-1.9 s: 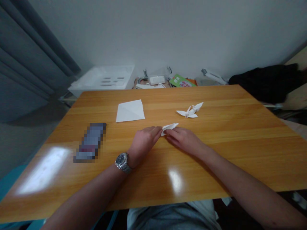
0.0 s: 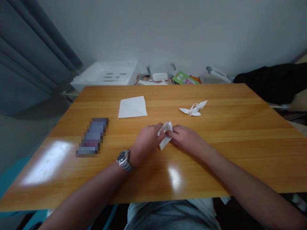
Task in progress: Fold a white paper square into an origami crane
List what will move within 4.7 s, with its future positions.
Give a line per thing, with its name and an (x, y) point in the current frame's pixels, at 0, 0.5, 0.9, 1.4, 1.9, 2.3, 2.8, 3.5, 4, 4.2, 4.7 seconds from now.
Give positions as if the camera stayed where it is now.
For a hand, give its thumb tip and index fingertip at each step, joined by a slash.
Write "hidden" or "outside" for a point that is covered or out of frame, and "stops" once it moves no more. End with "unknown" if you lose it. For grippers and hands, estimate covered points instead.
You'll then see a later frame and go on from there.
left hand: (163, 131)/(162, 132) (165, 134)/(166, 131) (166, 135)/(169, 131) (161, 119)/(166, 126) (165, 124)/(163, 129) (164, 125)/(162, 127) (163, 123)/(160, 125) (169, 130)/(165, 127) (169, 128)/(166, 128) stops
right hand: (171, 138)/(168, 137) (169, 139)/(166, 136) (170, 138)/(165, 134) (172, 136)/(168, 131) (171, 138)/(165, 131) (171, 137)/(163, 132) (178, 132)/(172, 134) (172, 132)/(170, 134) (173, 131)/(171, 132) stops

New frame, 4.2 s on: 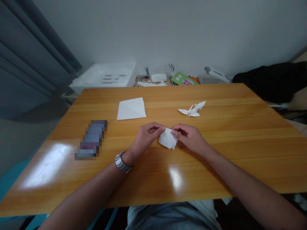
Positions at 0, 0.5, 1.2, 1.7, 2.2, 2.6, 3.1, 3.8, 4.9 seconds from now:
partly folded white origami paper: (169, 138) (169, 138) (170, 138) (170, 141) (170, 142) (168, 142) (167, 144) (168, 144) (173, 140)
left hand: (166, 128)/(165, 130) (165, 129)/(165, 132) (167, 131)/(165, 133) (168, 134)/(167, 136) (169, 134)/(167, 136) (167, 132)/(166, 134) (168, 134)/(166, 135) (168, 134)/(166, 136) (168, 134)/(165, 138)

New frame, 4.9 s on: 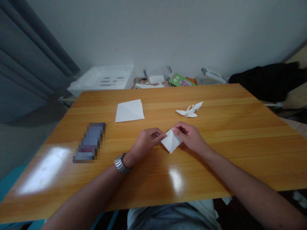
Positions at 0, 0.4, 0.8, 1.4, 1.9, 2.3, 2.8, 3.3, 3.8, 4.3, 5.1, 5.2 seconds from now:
partly folded white origami paper: (171, 141) (168, 137) (168, 135) (170, 137) (171, 134) (171, 133) (169, 130) (168, 129) (167, 129) (162, 128) (163, 133) (163, 133)
left hand: (166, 135)/(164, 139) (164, 132)/(161, 136) (162, 130)/(159, 135) (162, 137)/(167, 131) (166, 143)/(169, 133) (168, 144)/(170, 132) (169, 144)/(168, 131) (166, 142)/(167, 132) (165, 141)/(167, 130) (162, 137)/(161, 127) (163, 140)/(163, 132) (163, 140)/(164, 131)
right hand: (173, 129)/(173, 133) (172, 131)/(173, 135) (172, 130)/(172, 134) (173, 131)/(171, 134) (174, 129)/(169, 123) (173, 133)/(167, 126) (176, 129)/(171, 122) (174, 135)/(167, 130) (173, 136)/(167, 130) (171, 139)/(165, 133) (173, 135)/(167, 134) (172, 136)/(167, 134)

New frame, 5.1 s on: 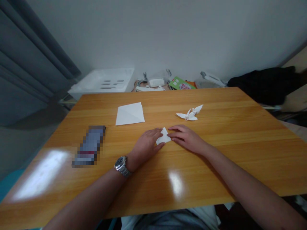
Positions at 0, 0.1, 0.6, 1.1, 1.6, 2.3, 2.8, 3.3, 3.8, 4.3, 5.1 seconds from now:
partly folded white origami paper: (164, 136) (164, 136) (164, 137) (168, 138) (170, 139) stops
left hand: (163, 143)/(164, 135) (163, 143)/(164, 135) (163, 141)/(164, 136) (166, 147)/(169, 138) (168, 153)/(172, 144) (169, 154)/(174, 145) (169, 154)/(174, 145) (168, 158)/(172, 149) (168, 161)/(172, 154) (170, 164)/(175, 148) (168, 162)/(174, 147)
right hand: (173, 139)/(168, 137) (173, 139)/(168, 137) (172, 139)/(168, 136) (173, 136)/(171, 137) (174, 134)/(174, 135) stops

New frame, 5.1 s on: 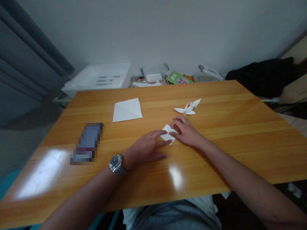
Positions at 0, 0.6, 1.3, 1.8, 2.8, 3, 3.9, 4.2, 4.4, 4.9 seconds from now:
partly folded white origami paper: (169, 134) (169, 133) (170, 134) (169, 133) (165, 130) (165, 131) (162, 132) (162, 132) (162, 132) (165, 131)
left hand: (167, 156)/(172, 142) (167, 157)/(172, 144) (166, 158)/(172, 146) (166, 159)/(173, 145) (161, 142)/(162, 134) (160, 141)/(162, 133) (160, 131)/(160, 131) (159, 130)/(159, 131) (160, 132)/(161, 131) (163, 140)/(166, 134)
right hand: (170, 133)/(172, 129) (172, 127)/(172, 126) (170, 133)/(173, 128) (173, 127)/(174, 127) (172, 131)/(167, 129) (172, 132)/(167, 130) (168, 135)/(164, 135) (168, 134)/(163, 134) (168, 134)/(163, 135) (171, 132)/(166, 132)

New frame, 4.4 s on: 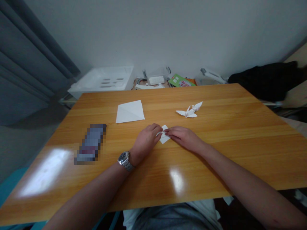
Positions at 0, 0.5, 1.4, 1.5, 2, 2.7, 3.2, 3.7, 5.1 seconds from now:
left hand: (162, 134)/(163, 133) (165, 142)/(168, 136) (168, 149)/(172, 137) (169, 149)/(172, 138) (169, 150)/(173, 138) (170, 151)/(173, 139) (171, 152)/(173, 140) (170, 150)/(171, 137) (169, 149)/(170, 137)
right hand: (170, 136)/(165, 137) (173, 134)/(168, 134) (176, 134)/(169, 131) (176, 134)/(169, 131) (177, 131)/(173, 131) (177, 131)/(172, 129) (177, 133)/(170, 130) (177, 134)/(170, 130) (175, 134)/(168, 128)

